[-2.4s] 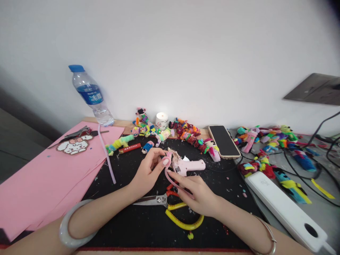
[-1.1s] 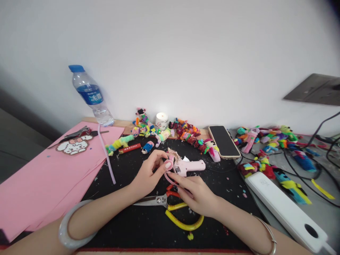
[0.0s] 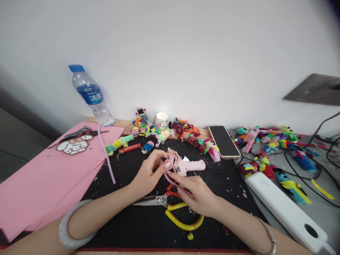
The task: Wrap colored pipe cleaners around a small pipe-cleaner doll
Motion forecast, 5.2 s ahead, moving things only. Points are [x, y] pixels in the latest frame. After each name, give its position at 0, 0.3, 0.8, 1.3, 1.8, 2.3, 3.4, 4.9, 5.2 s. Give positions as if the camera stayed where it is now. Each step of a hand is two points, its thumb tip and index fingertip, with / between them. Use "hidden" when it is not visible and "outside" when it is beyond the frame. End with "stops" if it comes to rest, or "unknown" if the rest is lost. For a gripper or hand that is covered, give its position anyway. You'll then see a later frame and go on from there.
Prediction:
small doll with pink pipe cleaner: [169, 164] [169, 164] [169, 164] [168, 164] [166, 156] [171, 165] [174, 173] [174, 168] [174, 168]
left hand: [169, 163]/[167, 160] [169, 163]/[167, 160] [169, 163]/[167, 161] [168, 162]/[166, 159] [163, 153]/[159, 151] [171, 168]/[167, 161] [173, 175]/[173, 168] [172, 171]/[174, 165] [172, 169]/[174, 166]
right hand: [179, 188]/[167, 175] [179, 188]/[167, 174] [179, 188]/[167, 175] [179, 188]/[168, 175] [183, 181]/[178, 175] [187, 174]/[182, 172] [186, 173]/[182, 176] [187, 174]/[188, 185] [185, 176]/[187, 188]

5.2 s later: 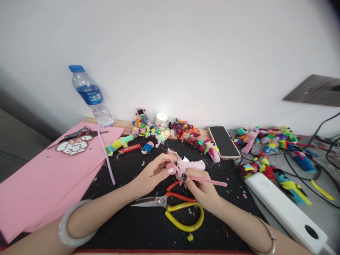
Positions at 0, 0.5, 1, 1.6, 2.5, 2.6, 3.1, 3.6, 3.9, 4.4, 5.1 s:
small doll with pink pipe cleaner: [174, 169] [175, 171] [175, 170] [175, 172] [177, 175] [177, 175] [177, 176] [182, 178] [179, 176] [178, 170] [178, 171]
left hand: [172, 169]/[174, 166] [173, 172]/[176, 167] [173, 171]/[176, 168] [173, 173]/[176, 171] [174, 178]/[180, 174] [174, 178]/[180, 175] [174, 177]/[179, 177] [174, 185]/[182, 188] [172, 178]/[177, 178] [173, 174]/[174, 167] [174, 176]/[176, 170]
right hand: [185, 176]/[187, 188] [188, 172]/[188, 186] [185, 181]/[189, 194] [185, 184]/[194, 195] [187, 175]/[192, 187] [187, 175]/[194, 188] [186, 177]/[193, 191] [187, 176]/[191, 190] [187, 178]/[187, 183] [184, 181]/[184, 180] [183, 181]/[182, 180]

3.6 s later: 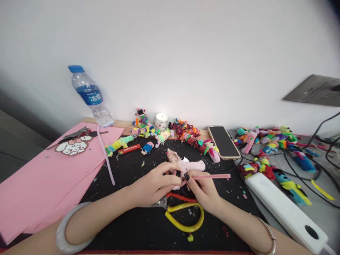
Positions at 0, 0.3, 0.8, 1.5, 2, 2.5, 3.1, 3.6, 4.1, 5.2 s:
small doll with pink pipe cleaner: [182, 178] [179, 176] [178, 171] [178, 171] [178, 172] [170, 158] [168, 156] [162, 150] [166, 154] [166, 154]
pink hot glue gun: [185, 166] [185, 166] [185, 166] [185, 166] [185, 166] [185, 166] [183, 166] [192, 158] [192, 162] [191, 163]
left hand: [174, 186]/[182, 189] [172, 179]/[178, 178] [173, 174]/[174, 168] [174, 177]/[176, 170] [173, 177]/[177, 172] [168, 163]/[169, 157] [166, 160]/[166, 156] [161, 153]/[161, 149] [164, 156]/[165, 154] [164, 158]/[165, 154]
right hand: [187, 176]/[191, 191] [187, 178]/[187, 184] [184, 182]/[184, 181] [183, 182]/[182, 180] [184, 181]/[183, 181] [191, 172]/[186, 168] [191, 171]/[183, 160] [188, 163]/[188, 160] [187, 167]/[191, 169] [186, 167]/[192, 171]

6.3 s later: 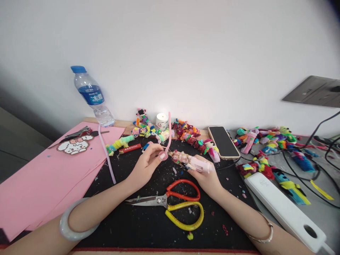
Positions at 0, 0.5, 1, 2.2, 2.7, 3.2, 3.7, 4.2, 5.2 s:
small doll with pink pipe cleaner: [165, 152] [164, 151] [164, 150] [160, 148] [167, 155] [177, 172] [171, 165] [169, 163] [173, 170]
pink hot glue gun: [191, 161] [190, 162] [189, 162] [190, 157] [182, 162] stops
left hand: [164, 155]/[165, 153] [163, 153]/[163, 150] [163, 153]/[162, 150] [160, 150]/[159, 148] [164, 158]/[166, 155] [170, 174]/[178, 174] [168, 165]/[172, 164] [167, 162]/[169, 159] [168, 171]/[171, 164]
right hand: [187, 166]/[192, 170] [186, 167]/[191, 170] [185, 167]/[190, 170] [190, 164]/[188, 156] [192, 169]/[185, 155] [191, 175]/[189, 164] [191, 175]/[182, 170] [187, 177]/[176, 168] [186, 176]/[177, 175]

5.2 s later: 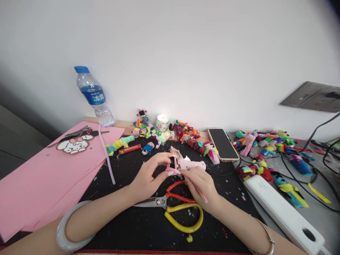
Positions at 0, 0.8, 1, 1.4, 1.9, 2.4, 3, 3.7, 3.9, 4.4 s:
small doll with pink pipe cleaner: [173, 171] [175, 173] [175, 173] [163, 154] [157, 148] [164, 153] stops
left hand: [168, 171]/[171, 165] [174, 172]/[174, 166] [174, 173]/[175, 166] [163, 154]/[164, 151] [157, 147]/[157, 144] [163, 152]/[163, 149] stops
right hand: [187, 177]/[178, 175] [183, 183]/[175, 177] [183, 184]/[175, 179] [190, 171]/[184, 158] [188, 168]/[185, 161] [187, 170]/[187, 169] [186, 171]/[187, 170] [185, 173]/[184, 170] [185, 172]/[186, 171] [186, 169]/[190, 172]

